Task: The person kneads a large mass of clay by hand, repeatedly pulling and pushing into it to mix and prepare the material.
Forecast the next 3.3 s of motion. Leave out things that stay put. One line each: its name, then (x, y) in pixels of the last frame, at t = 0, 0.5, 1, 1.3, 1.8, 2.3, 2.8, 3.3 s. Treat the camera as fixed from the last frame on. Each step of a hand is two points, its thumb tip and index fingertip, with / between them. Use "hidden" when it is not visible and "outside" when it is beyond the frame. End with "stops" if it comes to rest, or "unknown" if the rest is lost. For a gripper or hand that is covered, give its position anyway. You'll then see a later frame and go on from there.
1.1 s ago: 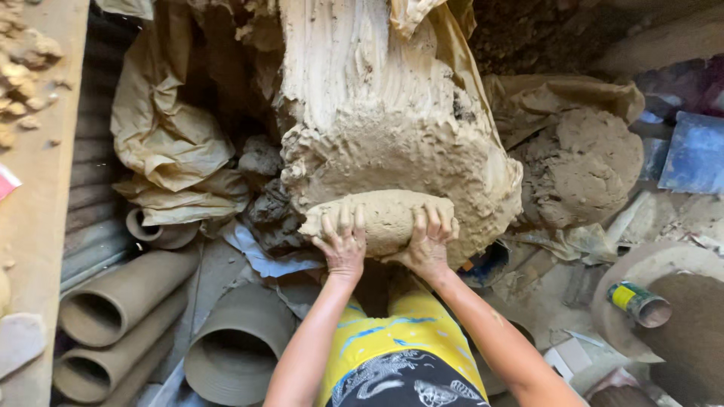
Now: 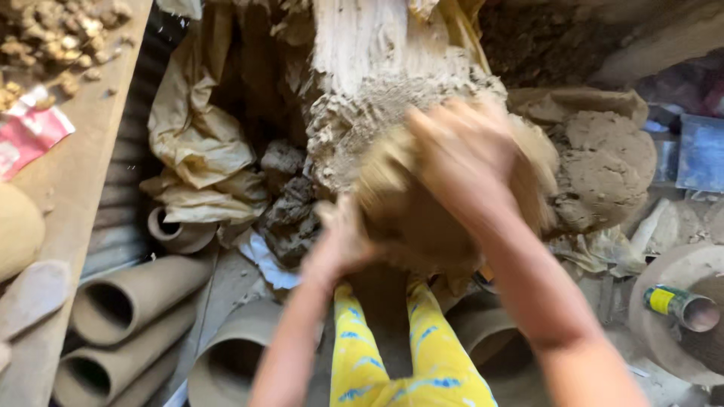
kneaded lump of clay: (421, 192) (401, 157) (388, 189) (386, 166) (391, 171) (393, 186) (398, 135) (394, 204)
left hand: (374, 235)/(351, 182) (404, 123)/(354, 77) (374, 202)/(372, 169) (354, 152)/(362, 137) (380, 197)/(369, 131) (374, 196)/(379, 171) (372, 135)/(367, 113) (372, 214)/(380, 185)
right hand: (424, 133)/(423, 124) (404, 57)/(413, 78) (396, 240)/(414, 171) (408, 143)/(404, 125) (406, 195)/(416, 152) (397, 209)/(422, 162) (422, 126)/(421, 103) (401, 254)/(432, 192)

